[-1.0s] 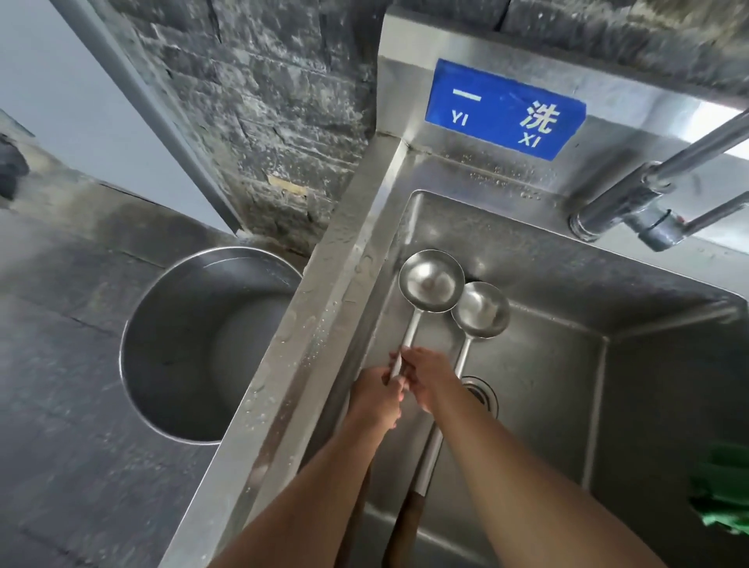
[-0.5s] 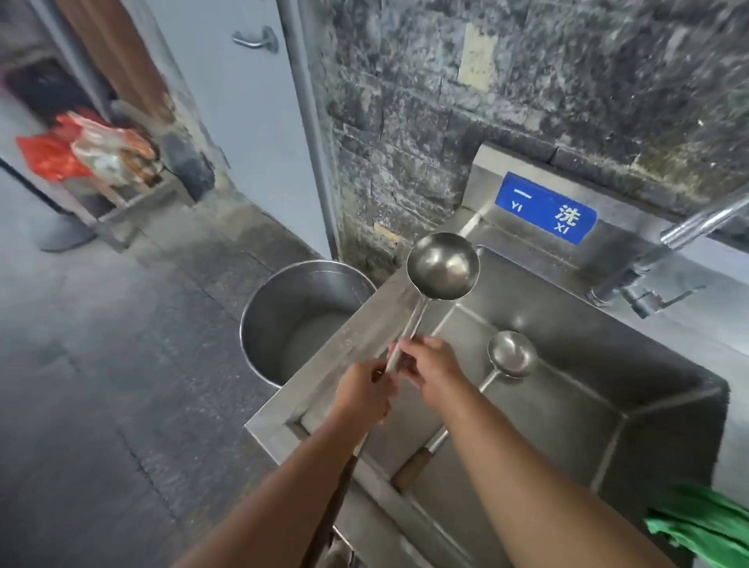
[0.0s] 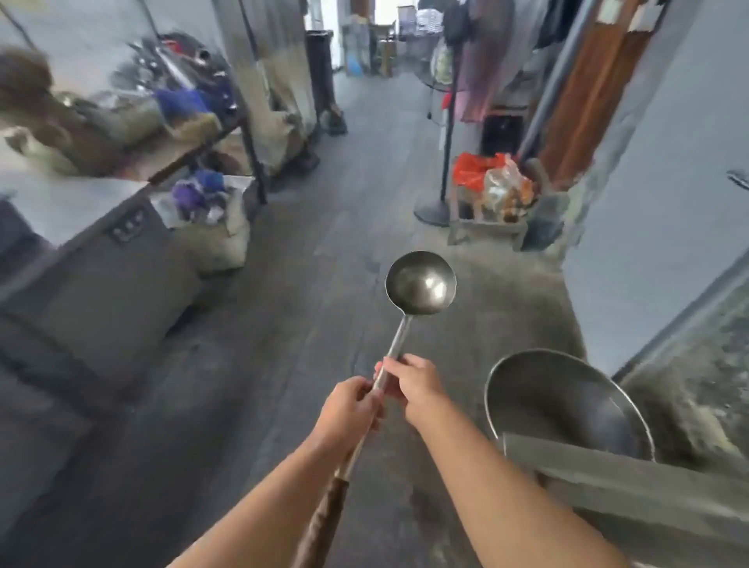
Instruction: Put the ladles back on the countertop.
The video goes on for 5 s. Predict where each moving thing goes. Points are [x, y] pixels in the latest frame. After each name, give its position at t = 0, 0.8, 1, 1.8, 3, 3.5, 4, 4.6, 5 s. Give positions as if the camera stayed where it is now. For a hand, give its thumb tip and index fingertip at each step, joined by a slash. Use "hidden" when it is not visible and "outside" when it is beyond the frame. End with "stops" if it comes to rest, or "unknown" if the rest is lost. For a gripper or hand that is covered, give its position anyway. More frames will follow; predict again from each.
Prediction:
steel ladle with wooden handle: [385, 370] outside outside outside outside outside stops
left hand: [380, 389]/[382, 404] outside outside outside outside outside [199, 324]/[198, 331] [508, 493]/[501, 496] outside
right hand: [382, 365]/[383, 366] outside outside outside outside outside [232, 357]/[258, 357] outside outside

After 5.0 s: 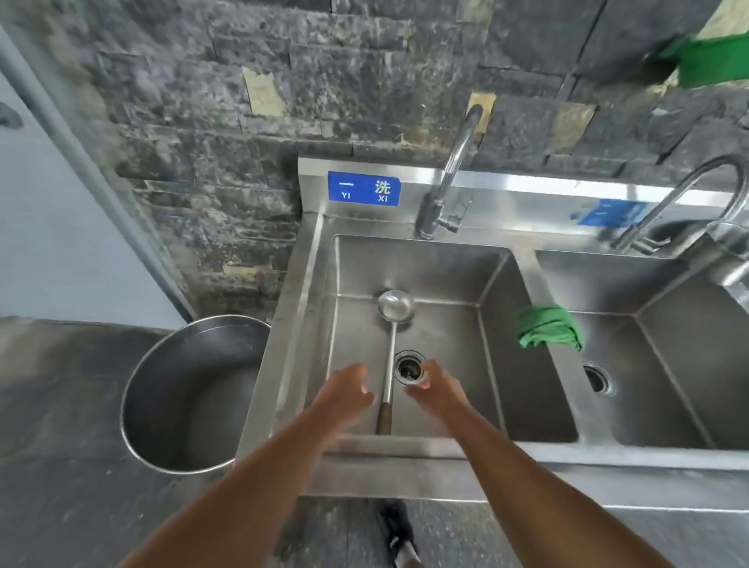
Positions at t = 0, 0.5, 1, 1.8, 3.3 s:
steel ladle with wooden handle: [391, 363] [392, 354] [394, 355] outside hidden
left hand: [371, 394]/[367, 382] [390, 379]/[369, 376] [399, 376]/[393, 378] outside unknown
right hand: [406, 386]/[419, 371] [392, 353]/[399, 351] [390, 353]/[388, 349] outside unknown

